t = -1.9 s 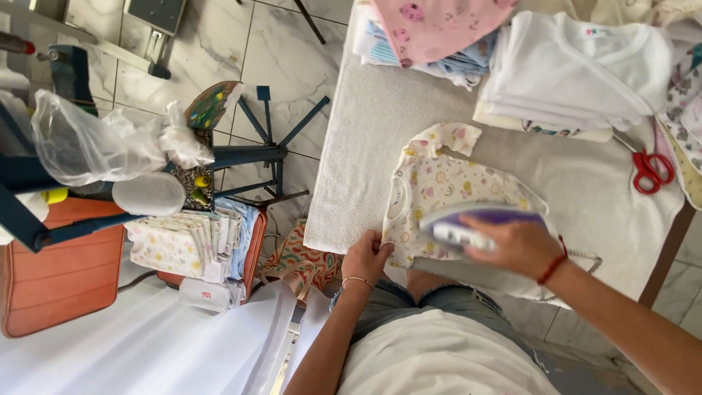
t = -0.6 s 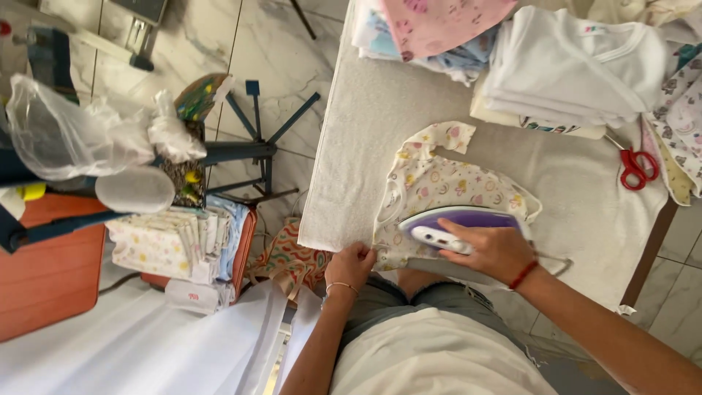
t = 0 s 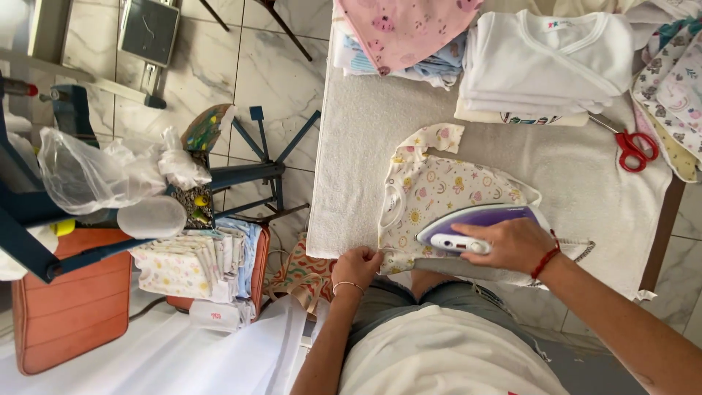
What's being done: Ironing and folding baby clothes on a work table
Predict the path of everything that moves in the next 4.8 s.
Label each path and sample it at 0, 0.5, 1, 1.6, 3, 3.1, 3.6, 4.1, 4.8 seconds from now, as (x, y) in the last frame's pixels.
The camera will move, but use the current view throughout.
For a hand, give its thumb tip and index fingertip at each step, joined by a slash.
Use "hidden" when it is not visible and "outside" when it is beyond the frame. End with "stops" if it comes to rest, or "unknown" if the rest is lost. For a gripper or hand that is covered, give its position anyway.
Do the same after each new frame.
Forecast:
cream patterned baby bodysuit: (450, 195) (447, 221) (448, 224) (447, 198) (478, 231) (442, 210) (428, 200) (408, 206) (407, 214)
purple and white iron: (483, 233) (440, 187) (459, 198) (494, 214) (641, 245) (641, 245) (616, 244) (522, 196) (483, 180)
left hand: (382, 253)/(377, 264) (385, 254)/(379, 264) (389, 255)/(382, 265) (391, 256)/(384, 264) (464, 219)/(443, 207) (457, 193)/(440, 186) (453, 173)/(430, 167) (434, 173)/(415, 164) (434, 174)/(417, 166)
right hand: (464, 250)/(456, 224) (425, 194)/(429, 167) (440, 201)/(449, 178) (508, 194)/(525, 192) (510, 242)/(503, 237) (514, 224)/(512, 215) (603, 227)/(628, 228) (499, 208)/(505, 181) (462, 177)/(476, 154)

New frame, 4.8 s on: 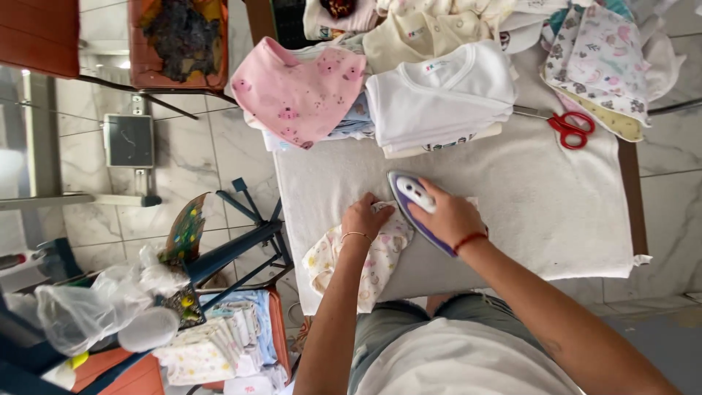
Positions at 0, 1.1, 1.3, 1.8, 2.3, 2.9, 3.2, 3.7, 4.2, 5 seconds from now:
cream patterned baby bodysuit: (375, 255) (418, 277) (431, 290) (443, 241) (432, 248) (437, 253) stops
purple and white iron: (426, 208) (551, 215) (551, 215) (551, 215) (471, 219) (358, 204) (364, 210) (362, 207) (364, 216) (524, 225)
left hand: (392, 207)/(377, 203) (421, 282)/(409, 256) (374, 307)/(367, 301) (341, 213)/(333, 210) (333, 225)/(329, 226) (306, 260)/(303, 272) (306, 260)/(303, 272) (304, 260)/(300, 272) (303, 260)/(300, 273) (344, 262)/(344, 268)
right hand: (410, 208)/(419, 182) (442, 271)/(440, 263) (486, 301)/(482, 284) (539, 208)/(552, 192) (472, 235)/(473, 198) (358, 230)/(348, 203) (364, 229)/(349, 202) (358, 225)/(342, 202) (356, 238)/(338, 214) (512, 228)/(526, 196)

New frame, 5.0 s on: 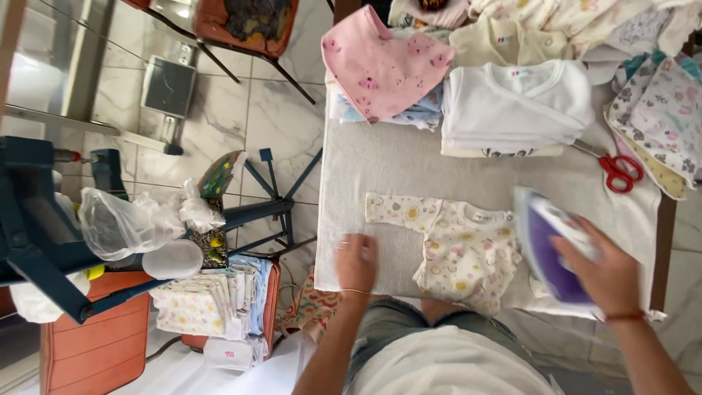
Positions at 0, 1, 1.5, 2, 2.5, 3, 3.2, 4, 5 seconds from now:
cream patterned baby bodysuit: (466, 252) (527, 242) (459, 236) (443, 233) (443, 229) (443, 226) (444, 222) (454, 233) (450, 243)
purple and white iron: (557, 247) (619, 277) stops
left hand: (373, 240)/(370, 246) (468, 242)/(454, 227) (400, 258)/(407, 256) (425, 275)/(419, 269) (438, 240)/(433, 243) (437, 249)/(439, 234) (459, 268)/(471, 247) (408, 244)/(393, 234) (403, 220)/(410, 223)
right hand: (554, 242)/(572, 217) (612, 229)/(619, 217) (529, 303)/(537, 290) (504, 262)/(528, 289) (482, 260)/(465, 245) (505, 261)/(494, 257) (485, 273)/(476, 250) (495, 193)/(501, 185) (509, 246)/(513, 237)

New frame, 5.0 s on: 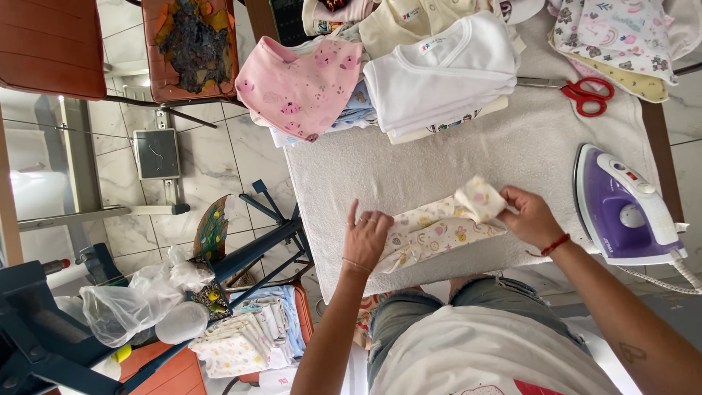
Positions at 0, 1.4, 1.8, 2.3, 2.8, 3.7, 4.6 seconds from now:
cream patterned baby bodysuit: (437, 228) (427, 229) (432, 232) (412, 229) (466, 215) (458, 236) outside
left hand: (382, 223)/(388, 223) (441, 238)/(437, 232) (414, 222)/(399, 208) (408, 253)/(383, 221) (425, 247)/(414, 241) (443, 238)/(419, 224) outside
right hand: (490, 217)/(490, 207) (468, 216)/(466, 221) (453, 203)/(459, 197) (437, 238)/(429, 209) (447, 239)/(435, 218) (459, 236)/(458, 200) (315, 359)/(300, 320)

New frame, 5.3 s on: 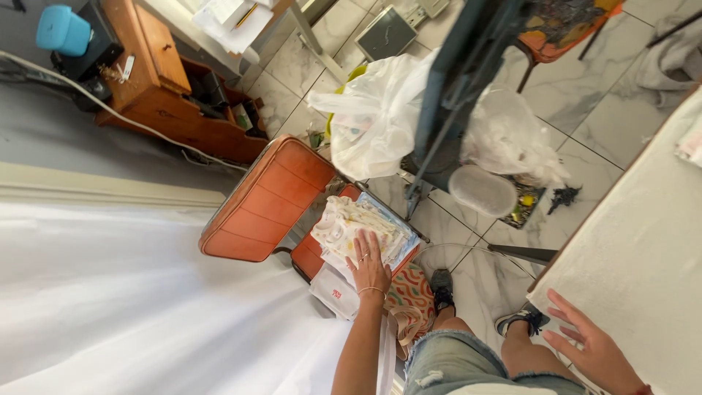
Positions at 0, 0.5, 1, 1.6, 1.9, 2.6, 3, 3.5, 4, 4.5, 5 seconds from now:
cream patterned baby bodysuit: (364, 233) (380, 227) stops
right hand: (545, 333)/(549, 291) outside/(697, 305) outside unknown

